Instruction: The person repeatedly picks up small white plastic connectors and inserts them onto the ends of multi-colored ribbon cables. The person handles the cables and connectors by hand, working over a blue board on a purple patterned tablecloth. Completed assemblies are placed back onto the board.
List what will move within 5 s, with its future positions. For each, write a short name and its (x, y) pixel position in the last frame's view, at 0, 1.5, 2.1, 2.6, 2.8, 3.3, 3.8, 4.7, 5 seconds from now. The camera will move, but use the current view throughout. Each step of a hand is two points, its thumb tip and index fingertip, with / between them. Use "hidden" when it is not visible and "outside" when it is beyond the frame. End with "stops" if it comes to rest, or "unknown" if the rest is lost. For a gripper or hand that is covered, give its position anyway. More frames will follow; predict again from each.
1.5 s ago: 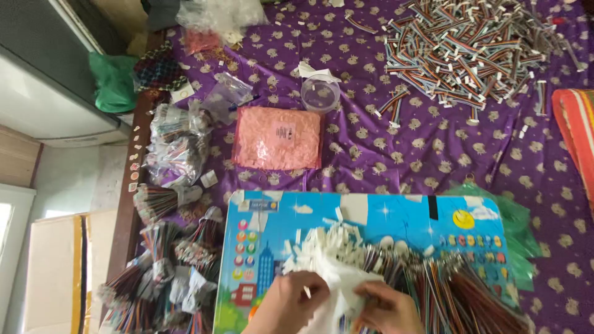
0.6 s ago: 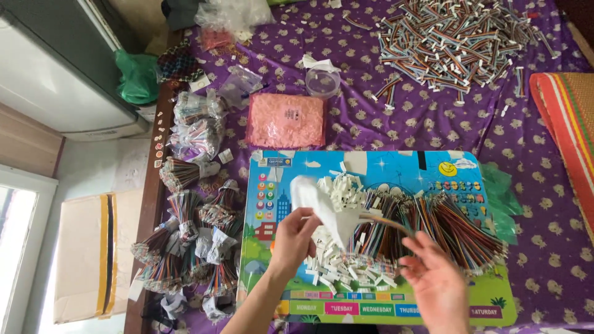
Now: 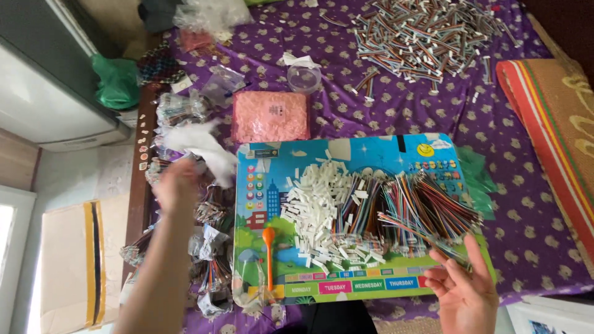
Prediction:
white plastic bag: (202, 150) (287, 130) stops
orange plastic spoon: (269, 252) (269, 252) (269, 252) (267, 245) (267, 243) (227, 249) (192, 255) stops
thick bundle of ribbon cables: (448, 206) (448, 206) (434, 208) (431, 209) (435, 210) (458, 219) (478, 228) (409, 251) (310, 233)
left hand: (187, 167)/(196, 169) (391, 209)/(386, 225) (317, 204)/(306, 180) (295, 222)/(286, 207) (271, 251)/(263, 241) (204, 279)/(205, 277) (400, 219)/(397, 220) (413, 241)/(425, 253) (310, 222)/(310, 226)
right hand: (451, 265)/(471, 237) (457, 242)/(445, 244) (430, 225)/(450, 214) (429, 230)/(443, 228) (438, 227)/(450, 218) (447, 225)/(454, 226) (471, 227)/(472, 238) (430, 216)/(423, 206) (424, 192)/(432, 191)

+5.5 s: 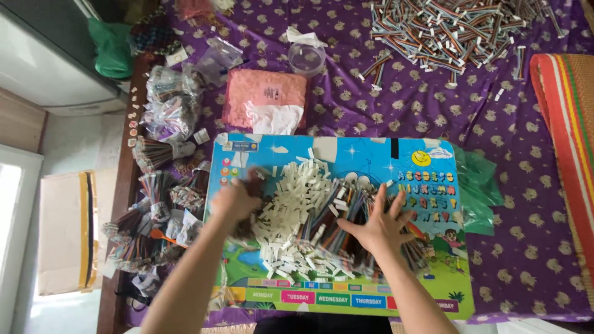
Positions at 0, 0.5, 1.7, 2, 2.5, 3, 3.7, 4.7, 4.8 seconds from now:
thick bundle of ribbon cables: (246, 204) (270, 232) (245, 237) (233, 250) (223, 255) stops
large pile of ribbon cables: (364, 225) (384, 231) (372, 250) stops
pile of white connectors: (291, 218) (291, 218) (281, 256) (242, 281) stops
handful of white connectors: hidden hidden hidden hidden (332, 245) (312, 295) outside hidden hidden
multicolored ribbon cable: hidden hidden hidden hidden (237, 243) (266, 242) (269, 279) (277, 330) outside
left hand: (262, 204)/(237, 189) (290, 231)/(270, 219) (245, 226)/(242, 215) (230, 234)/(234, 231) (229, 255)/(229, 247) (261, 272)/(261, 277) (260, 253)/(274, 263) (290, 309)/(303, 308) (298, 313)/(304, 319)
right hand: (332, 216)/(386, 188) (360, 228)/(401, 189) (295, 214)/(296, 214) (292, 206)/(298, 204) (326, 223)/(316, 225) (297, 264)/(285, 276) (290, 325)/outside (323, 297)/(333, 321) (311, 286)/(300, 274)

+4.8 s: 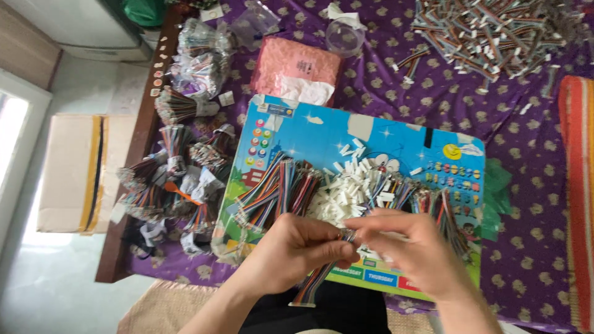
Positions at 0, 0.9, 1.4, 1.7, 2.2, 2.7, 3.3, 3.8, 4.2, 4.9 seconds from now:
handful of white connectors: hidden (355, 255) (352, 254) (361, 250) (365, 259) (370, 257) (384, 260) stops
multicolored ribbon cable: (319, 272) (308, 274) (306, 267) (298, 268) (312, 277) (308, 276) (290, 284) (291, 284) (288, 286) (287, 277)
white plastic connector: hidden hidden hidden hidden hidden (349, 256) (351, 271) (349, 273) (350, 276) (345, 269)
left hand: (353, 251)/(353, 259) (333, 245)/(344, 253) (328, 239)/(337, 248) (322, 246)/(328, 258) (334, 267)/(340, 273) (335, 269)/(339, 278) (332, 281)/(332, 291) (333, 283)/(325, 295) (332, 286)/(324, 297) (326, 276)/(314, 288)
right hand: (361, 232)/(342, 225) (332, 224)/(321, 229) (344, 219)/(319, 222) (349, 233)/(339, 225) (349, 229)/(342, 232) (348, 267)/(333, 252) (359, 270)/(349, 261) (355, 271)/(348, 264) (357, 274)/(352, 265) (347, 272)/(346, 265)

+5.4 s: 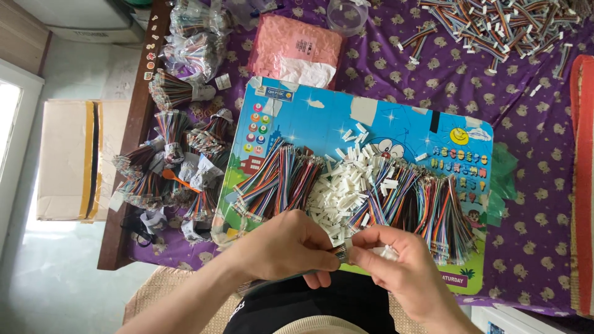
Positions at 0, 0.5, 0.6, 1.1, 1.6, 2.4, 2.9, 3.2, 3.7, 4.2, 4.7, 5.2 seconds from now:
handful of white connectors: (386, 253) (386, 259) (385, 258) (386, 258) (386, 258) (384, 255) (381, 248) (378, 240) (343, 252) hidden hidden hidden
multicolored ribbon cable: (292, 273) (299, 267) (299, 266) (298, 287) (297, 287) (319, 260) (317, 246) (315, 129) (312, 121) stops
multicolored ribbon cable: hidden hidden hidden hidden hidden hidden hidden hidden hidden (323, 210) (328, 280) (322, 285)
white plastic connector: (348, 250) (350, 258) (349, 258) (351, 265) (350, 260) (349, 251) (345, 245) (341, 129) (344, 123) stops
left hand: (336, 265)/(324, 279) (338, 260)/(336, 271) (336, 255)/(331, 273) (325, 264)/(305, 272) (333, 261)/(305, 271) (335, 259)/(315, 272) (321, 246)/(315, 249) (310, 129)/(303, 133) (306, 205)/(289, 217) (330, 223)/(338, 229) (368, 258)/(364, 266) (360, 264)/(355, 274)
right hand: (350, 253)/(346, 251) (351, 261)/(349, 259) (349, 259)/(347, 257) (355, 265)/(349, 259) (353, 264)/(347, 257) (349, 258)/(345, 250) (352, 248)/(345, 241) (374, 211)/(357, 222) (330, 227)/(317, 225) (317, 273)/(321, 288) (356, 233)/(347, 239) (358, 235)/(341, 240)

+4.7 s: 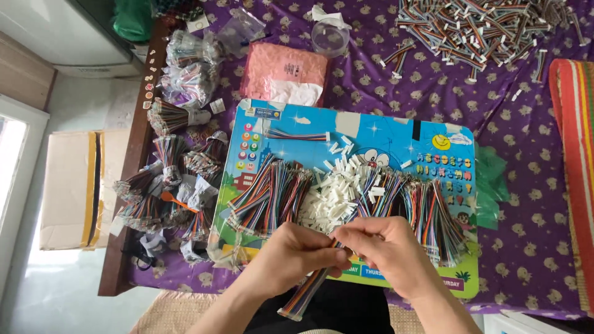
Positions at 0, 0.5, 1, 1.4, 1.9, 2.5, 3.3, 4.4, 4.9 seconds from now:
handful of white connectors: hidden hidden (355, 256) (351, 256) (348, 253) (366, 262) (369, 260) (359, 264) (360, 264)
multicolored ribbon cable: (313, 281) (305, 286) (291, 274) (287, 288) (275, 287) (265, 283) (269, 280) (291, 270) (294, 268)
left hand: (348, 256)/(346, 266) (340, 262)/(336, 272) (319, 254)/(324, 266) (320, 273)/(328, 281) (312, 279)/(312, 290) (309, 279)/(313, 288) (313, 279)/(309, 289) (310, 270)/(304, 291) (309, 270)/(297, 291)
right hand: (338, 234)/(331, 242) (339, 236)/(325, 243) (346, 238)/(332, 232) (327, 253)/(320, 238) (321, 270)/(312, 250) (335, 268)/(329, 263) (332, 270)/(330, 264) (326, 271)/(321, 272) (326, 270)/(324, 268)

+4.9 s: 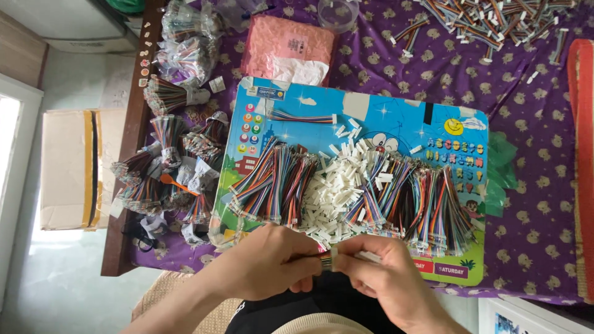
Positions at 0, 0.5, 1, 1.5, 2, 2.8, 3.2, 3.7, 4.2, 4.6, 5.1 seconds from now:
handful of white connectors: (368, 257) (372, 250) (370, 241) (308, 245) (324, 254) (356, 272) (356, 268) (358, 263) (359, 258) (427, 303) (422, 306)
multicolored ribbon cable: (302, 263) (295, 179) (291, 128) stops
multicolored ribbon cable: hidden hidden hidden hidden (315, 194) (314, 216) (313, 217) (319, 268) (302, 280) (214, 257) (225, 272)
white plastic connector: (334, 257) (327, 178) (321, 119) stops
left hand: (316, 263)/(304, 285) (315, 196)/(309, 198) (288, 217)/(269, 212) (289, 214)/(277, 222) (308, 231)/(300, 215) (319, 211)/(333, 214) (324, 213)/(334, 220) (353, 236)/(348, 250) (333, 257)/(340, 260) (219, 228)/(223, 224) (234, 248)/(241, 241)
right hand: (333, 262)/(331, 260) (351, 225)/(347, 222) (357, 214)/(347, 221) (289, 219)/(296, 241) (316, 235)/(316, 241) (324, 267)/(345, 284) (324, 270)/(329, 283) (357, 216)/(340, 213) (336, 228)/(331, 238) (433, 269)/(426, 264) (424, 272)/(419, 277)

